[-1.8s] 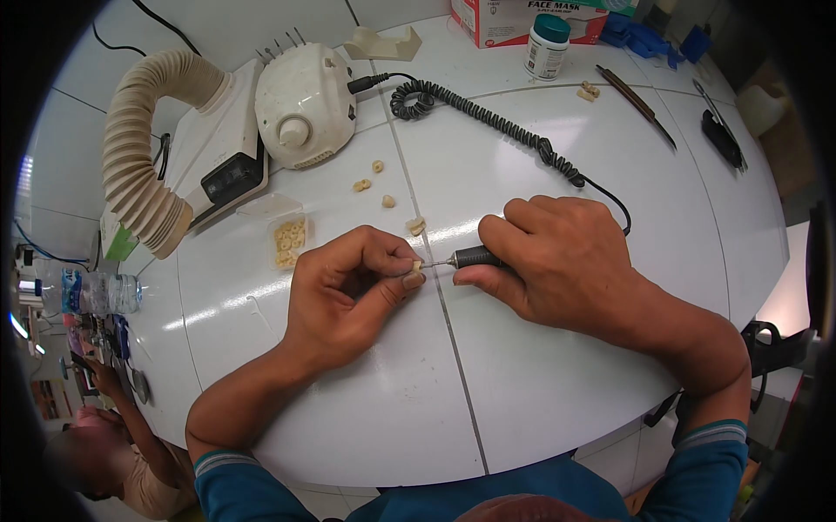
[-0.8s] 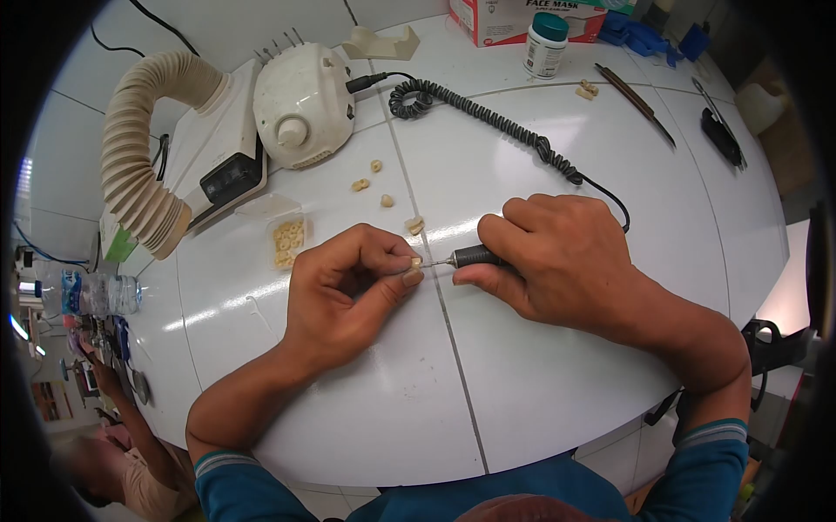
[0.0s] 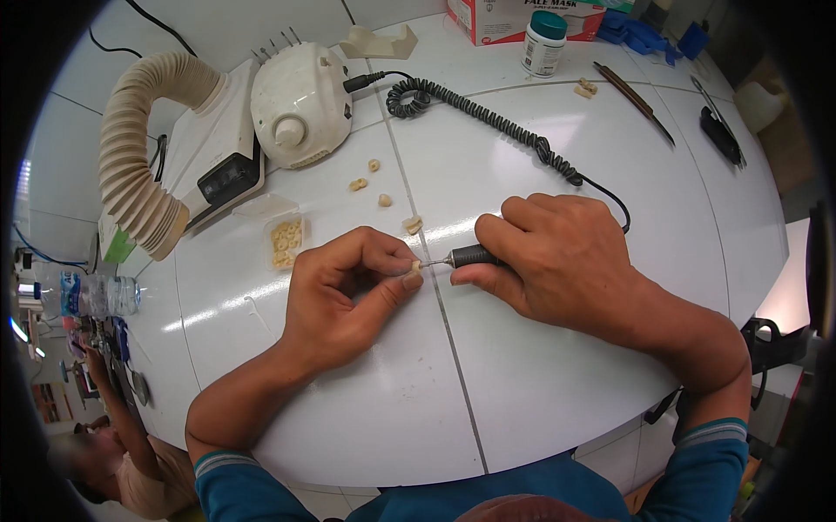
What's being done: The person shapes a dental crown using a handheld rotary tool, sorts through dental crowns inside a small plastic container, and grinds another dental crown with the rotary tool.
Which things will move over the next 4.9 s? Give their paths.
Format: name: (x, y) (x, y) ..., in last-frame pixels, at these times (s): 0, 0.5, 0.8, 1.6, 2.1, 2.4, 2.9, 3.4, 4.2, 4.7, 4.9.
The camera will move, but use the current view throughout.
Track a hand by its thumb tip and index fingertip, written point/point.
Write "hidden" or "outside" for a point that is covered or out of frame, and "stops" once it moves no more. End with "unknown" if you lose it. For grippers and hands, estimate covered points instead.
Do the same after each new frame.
left hand: (411, 283)/(399, 278) (411, 283)/(399, 278) (411, 286)/(399, 281) (412, 286)/(399, 284) (413, 287)/(401, 285) (412, 288)/(400, 285) (409, 287)/(399, 284) (409, 285)/(394, 285) (412, 288)/(417, 270) (402, 283)/(402, 271) (403, 284)/(403, 270)

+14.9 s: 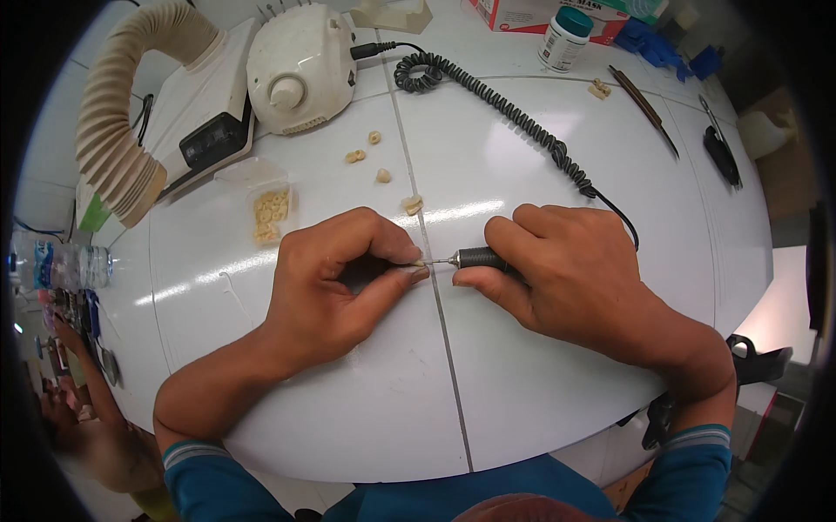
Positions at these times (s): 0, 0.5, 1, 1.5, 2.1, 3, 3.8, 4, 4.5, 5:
black corded rotary handpiece: (485, 258) (492, 258) (502, 247) (496, 249) (497, 251) (497, 250) (497, 253) (497, 244) (498, 247) (496, 252)
left hand: (402, 274)/(401, 261) (406, 280)/(390, 277) (411, 282)/(395, 268) (411, 282)/(397, 273) stops

